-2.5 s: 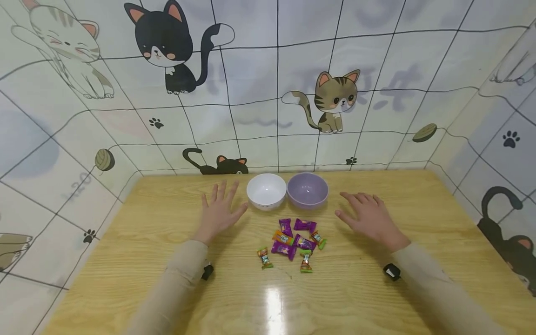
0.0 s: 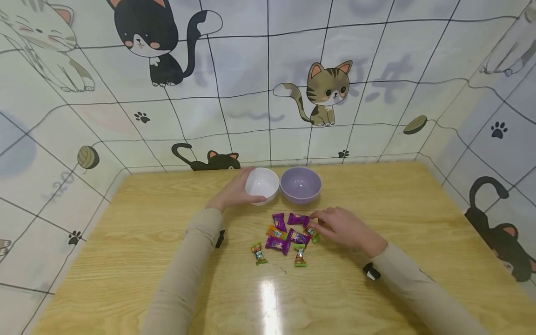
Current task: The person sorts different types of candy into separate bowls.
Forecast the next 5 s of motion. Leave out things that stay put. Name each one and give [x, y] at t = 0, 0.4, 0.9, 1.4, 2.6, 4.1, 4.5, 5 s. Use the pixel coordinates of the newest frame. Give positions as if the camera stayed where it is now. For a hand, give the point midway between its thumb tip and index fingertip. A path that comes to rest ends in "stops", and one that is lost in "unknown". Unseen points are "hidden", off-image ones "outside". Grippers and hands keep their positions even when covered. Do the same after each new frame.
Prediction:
green and orange wrapped candy: [312, 234] [311, 234] [312, 228] [310, 226] [284, 201] [264, 192] stops
right hand: [314, 224] [312, 228] [313, 233] [309, 229] [284, 202] [273, 182] [275, 185] [285, 213]

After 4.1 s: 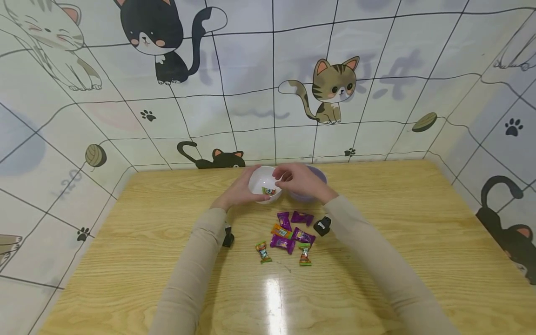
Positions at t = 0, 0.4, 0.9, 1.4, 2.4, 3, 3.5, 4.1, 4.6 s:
green and orange wrapped candy: [305, 255] [305, 255] [305, 255] [305, 255] [304, 252] [303, 250] [301, 248] [298, 239] [299, 226]
right hand: [277, 181] [280, 184] [290, 212] [298, 233] [306, 251] [306, 252] [304, 250] [302, 240] [303, 227]

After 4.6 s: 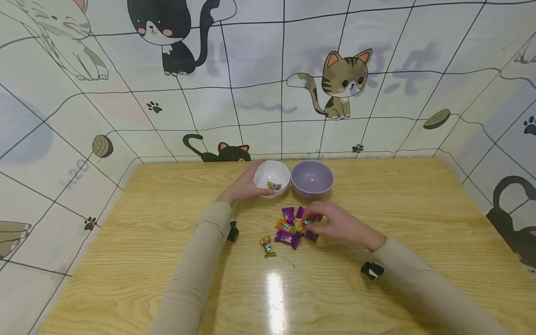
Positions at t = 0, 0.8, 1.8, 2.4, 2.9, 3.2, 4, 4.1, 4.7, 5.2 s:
green and orange wrapped candy: [304, 224] [296, 198] [281, 175] [276, 180] stops
right hand: [308, 226] [299, 201] [286, 177] [282, 175] [289, 185] [292, 193] [304, 220] [307, 223] [308, 237] [310, 236]

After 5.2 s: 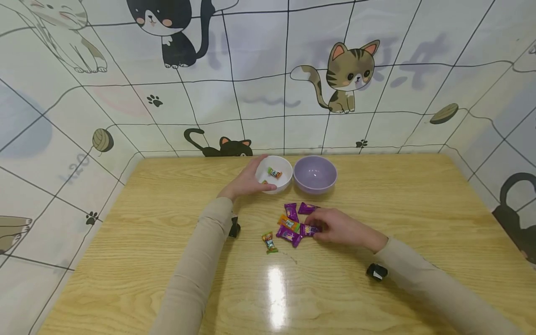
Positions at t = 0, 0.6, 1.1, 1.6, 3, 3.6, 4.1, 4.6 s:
purple wrapped candy: [310, 231] [311, 230] [315, 222] [320, 204] [317, 169] [311, 182] stops
right hand: [313, 233] [314, 231] [319, 223] [324, 207] [321, 169] [327, 187] [327, 204] [319, 217]

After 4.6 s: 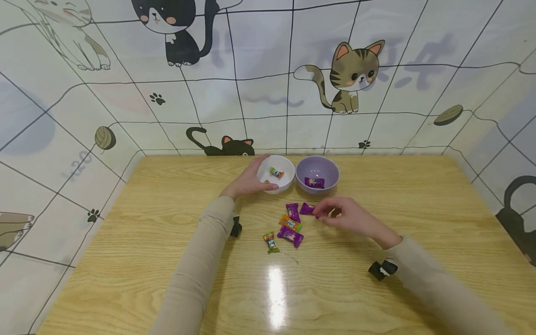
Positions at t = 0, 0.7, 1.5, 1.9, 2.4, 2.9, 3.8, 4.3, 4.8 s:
purple wrapped candy: [291, 236] [291, 236] [289, 234] [290, 235] [291, 235] [300, 227] [320, 202] [323, 190] [322, 175]
right hand: [321, 217] [306, 226] [291, 235] [291, 238] [293, 238] [302, 230] [324, 204] [327, 192] [326, 176]

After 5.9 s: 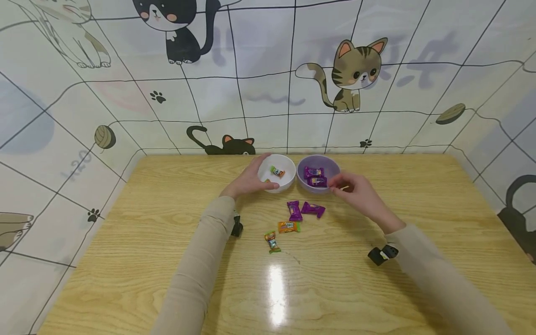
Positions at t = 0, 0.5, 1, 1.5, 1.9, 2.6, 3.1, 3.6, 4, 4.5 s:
purple wrapped candy: [313, 209] [313, 209] [313, 209] [315, 209] [317, 212] [316, 209] [322, 192] [321, 181] [318, 178] [318, 178]
right hand: [333, 188] [331, 202] [323, 211] [319, 212] [319, 215] [321, 212] [327, 195] [327, 182] [331, 179] [332, 188]

